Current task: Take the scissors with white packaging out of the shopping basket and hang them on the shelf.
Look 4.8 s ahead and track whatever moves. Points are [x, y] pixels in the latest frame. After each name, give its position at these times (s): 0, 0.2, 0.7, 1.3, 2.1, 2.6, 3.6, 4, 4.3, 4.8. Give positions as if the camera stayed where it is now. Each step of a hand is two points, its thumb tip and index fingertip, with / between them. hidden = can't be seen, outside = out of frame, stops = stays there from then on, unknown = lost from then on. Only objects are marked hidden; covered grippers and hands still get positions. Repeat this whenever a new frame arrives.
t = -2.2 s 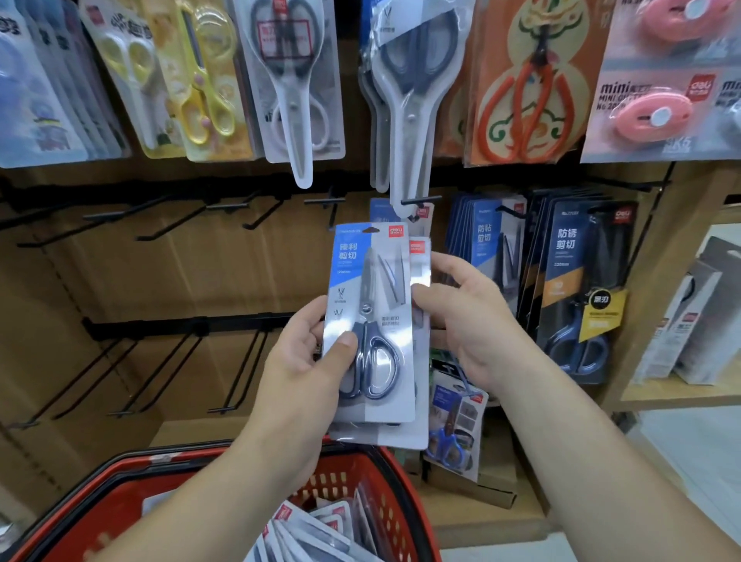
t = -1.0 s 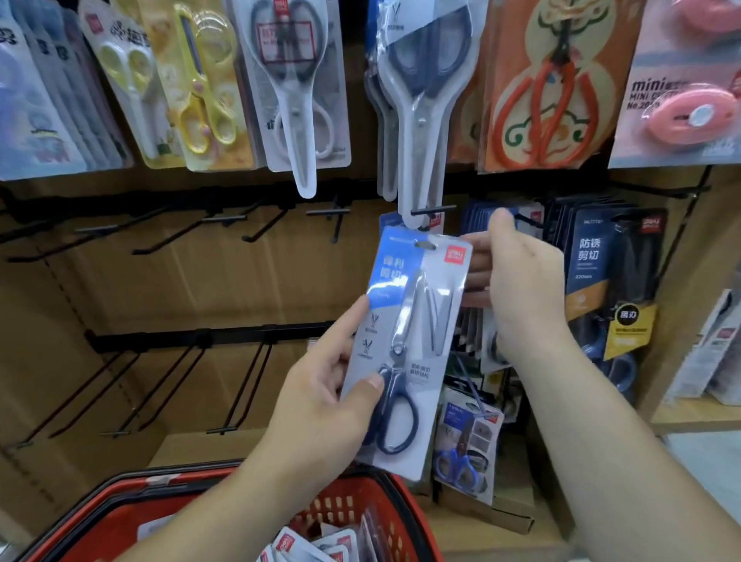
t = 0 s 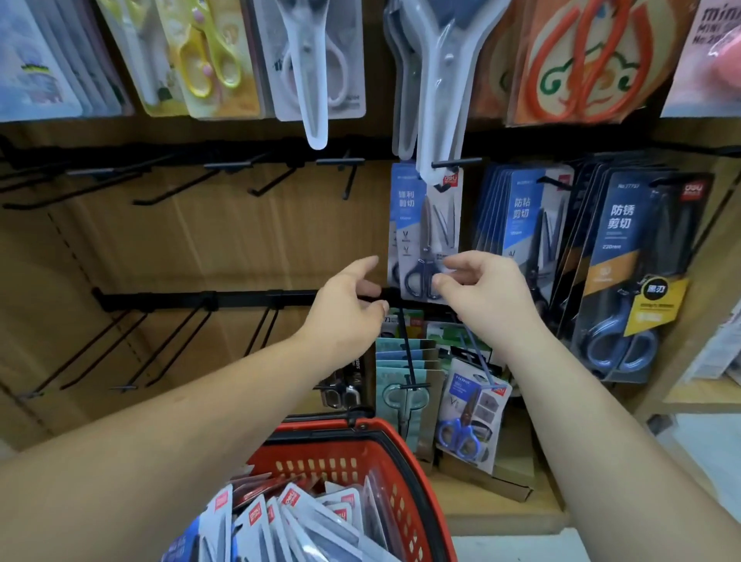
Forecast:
teal-handled scissors in white-blue pack: hidden hidden hidden hidden outside outside outside outside outside [224, 446]
navy scissors in white-blue pack: hidden hidden hidden outside outside outside outside outside outside [139, 481]
navy scissors in white-blue pack: hidden hidden hidden hidden hidden hidden hidden outside outside [126, 530]
left hand: [383, 300]/[372, 254] [360, 346]/[351, 300] outside outside outside outside outside/[77, 549] outside/[24, 542] outside/[47, 533] [154, 495]/[151, 390]
right hand: [436, 274]/[442, 257] [393, 293]/[399, 284] [180, 538]/[192, 541] outside outside/[196, 500] [208, 521]/[190, 466] outside/[132, 531] [155, 545]/[184, 468] [185, 511]/[189, 446] [307, 349]/[373, 273]

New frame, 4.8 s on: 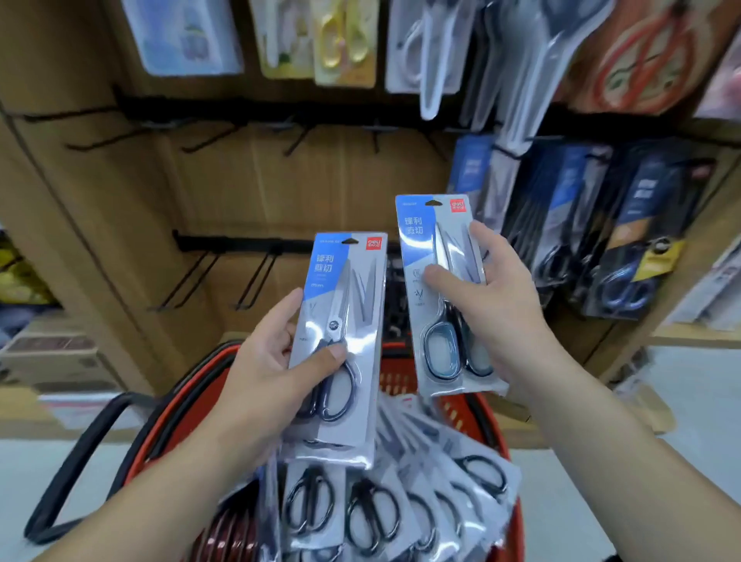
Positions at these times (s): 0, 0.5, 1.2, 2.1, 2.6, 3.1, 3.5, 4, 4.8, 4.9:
teal-handled scissors in white-blue pack: [446, 295] [536, 227] [541, 211] [522, 197] [554, 160] [554, 160] hidden hidden hidden hidden
navy scissors in white-blue pack: [339, 338] [515, 243] [525, 241] [509, 238] [514, 225] [530, 231] [518, 233] [534, 226] [528, 206] [531, 199]
navy scissors in white-blue pack: [336, 365] [449, 291] [454, 289] [448, 284] [480, 270] [533, 249] [516, 233] [501, 223] hidden hidden
left hand: [353, 346]/[338, 285] [453, 275]/[459, 233] [458, 275]/[455, 222] [450, 272]/[448, 224] [467, 246]/[456, 207] [456, 264]/[460, 208] [448, 268]/[447, 210] [463, 273]/[462, 208] [488, 242]/[461, 182] [471, 253]/[458, 197]
right hand: [436, 265]/[476, 217] [498, 231]/[553, 194] [501, 225]/[549, 183] [507, 186]/[509, 174] [496, 223]/[495, 195] [565, 220]/[579, 172] [548, 206]/[560, 155] [518, 198]/[530, 157] [527, 186]/[519, 189] [517, 195]/[509, 201]

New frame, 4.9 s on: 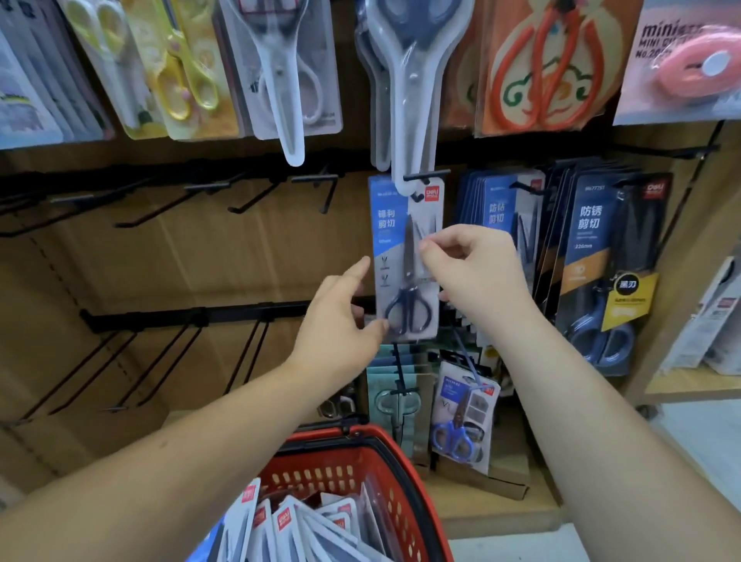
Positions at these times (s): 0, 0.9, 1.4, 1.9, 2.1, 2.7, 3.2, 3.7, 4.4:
navy scissors in white-blue pack: [406, 257] [52, 454] [52, 454] [52, 454] [52, 454] [52, 454] [52, 454] [52, 454] hidden
navy scissors in white-blue pack: hidden hidden outside [241, 558] [264, 513] [258, 498] [357, 358] [429, 303] [428, 281]
black scissors in white-blue pack: hidden hidden hidden outside outside outside [115, 492] [263, 355] [325, 348]
left hand: [389, 317]/[366, 250] outside outside outside outside outside [127, 522]/[143, 505] [253, 374]/[269, 353] [297, 364]/[315, 346]
right hand: [428, 243]/[419, 251] outside/[214, 561] outside/[197, 523] [199, 553]/[171, 519] [231, 507]/[205, 482] [227, 502]/[202, 468] [246, 352]/[336, 285] [384, 322]/[447, 238] [392, 287]/[450, 216]

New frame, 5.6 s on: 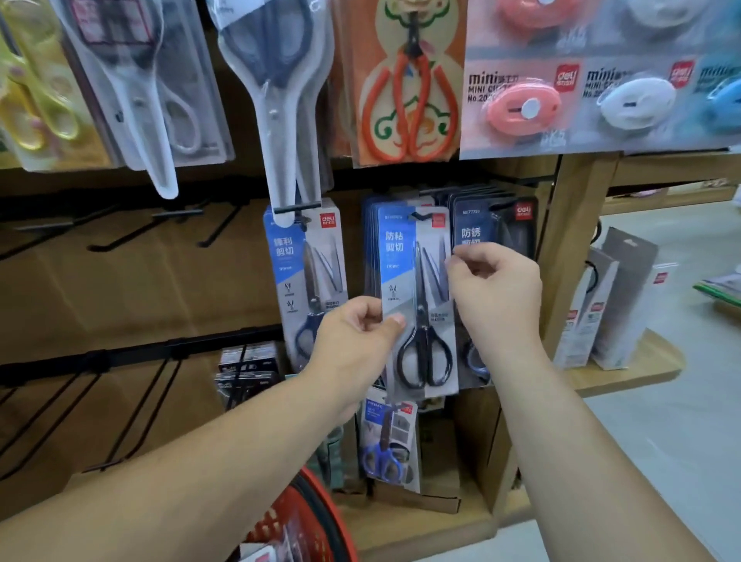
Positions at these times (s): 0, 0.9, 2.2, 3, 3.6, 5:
black scissors in white-blue pack: [418, 301] [387, 286] [176, 455] stops
left hand: [398, 316]/[400, 318] [320, 384]/[315, 380] outside outside outside outside
right hand: [456, 257]/[452, 245] [386, 329]/[403, 306] outside outside/[143, 541] outside [171, 548]/[180, 449]

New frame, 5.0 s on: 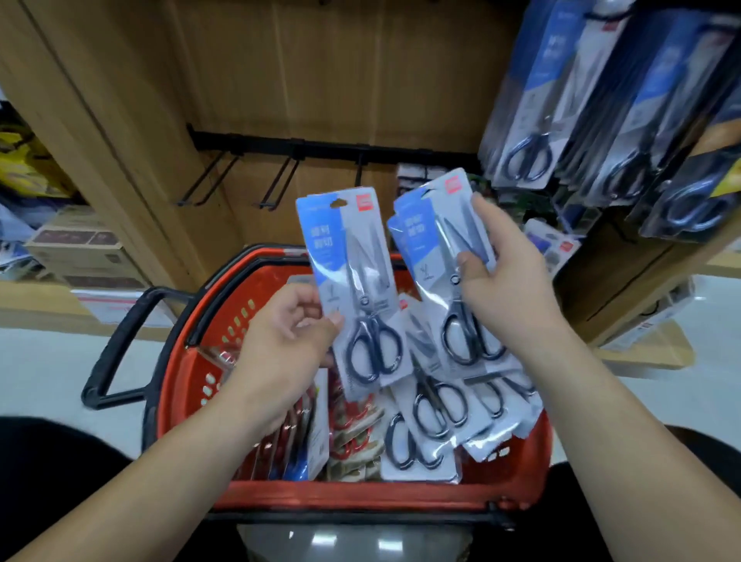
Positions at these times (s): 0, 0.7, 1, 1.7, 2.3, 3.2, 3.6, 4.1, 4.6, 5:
navy scissors in white-blue pack: [353, 290] [521, 215] [561, 152] [562, 144] [553, 128] [552, 100] stops
black scissors in white-blue pack: [457, 276] [608, 225] [643, 151] [669, 149] [658, 152] [724, 173] [734, 169] [682, 136] [657, 128] [649, 119]
black scissors in white-blue pack: [446, 290] [612, 228] [650, 154] [665, 157] [660, 157] [664, 152] [667, 133] hidden hidden hidden
left hand: [336, 315]/[336, 305] [493, 193]/[526, 160] [531, 143]/[554, 110] [538, 135]/[557, 103] [533, 116]/[541, 81] [649, 128]/[658, 140] [654, 99]/[664, 108] [686, 90]/[684, 93] [647, 106]/[648, 105] [581, 148]/[587, 140]
right hand: [466, 254]/[477, 194] [666, 174]/[683, 125] [707, 115]/outside outside [719, 125]/outside outside outside [740, 116]/outside [700, 122]/[726, 108] [634, 145]/[672, 122]

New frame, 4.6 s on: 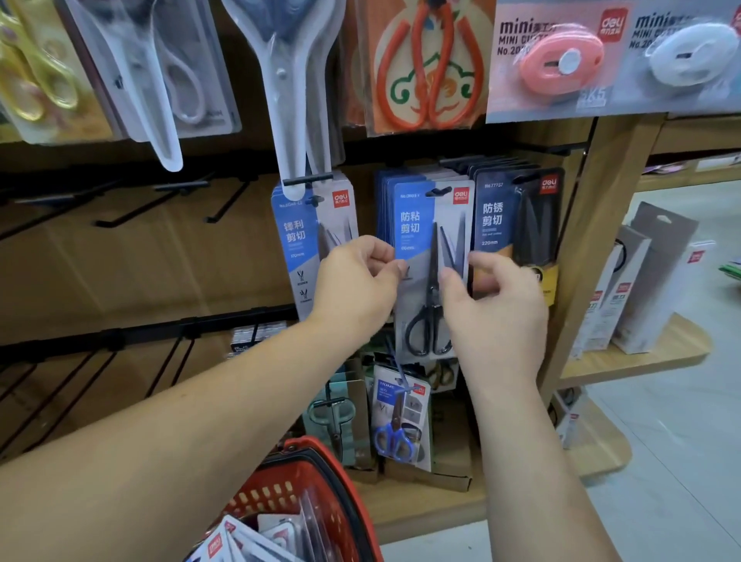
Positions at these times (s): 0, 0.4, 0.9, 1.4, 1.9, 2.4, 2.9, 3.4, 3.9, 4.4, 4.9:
black scissors in white-blue pack: hidden hidden outside outside outside outside outside [168, 533] outside [212, 499] [439, 328]
bunch of white-blue scissor packs: hidden hidden outside outside outside outside outside outside outside outside [280, 406]
left hand: [403, 258]/[399, 259] [361, 307]/[364, 297] [287, 450]/[291, 421] outside outside outside outside outside outside/[33, 535] outside [276, 363]/[271, 286]
right hand: [450, 269]/[473, 249] [408, 297]/[443, 261] [365, 356]/[384, 344] outside outside outside outside/[150, 521] [217, 528]/[209, 501] [175, 551]/[159, 527] [273, 441]/[321, 363] [472, 296]/[493, 234]

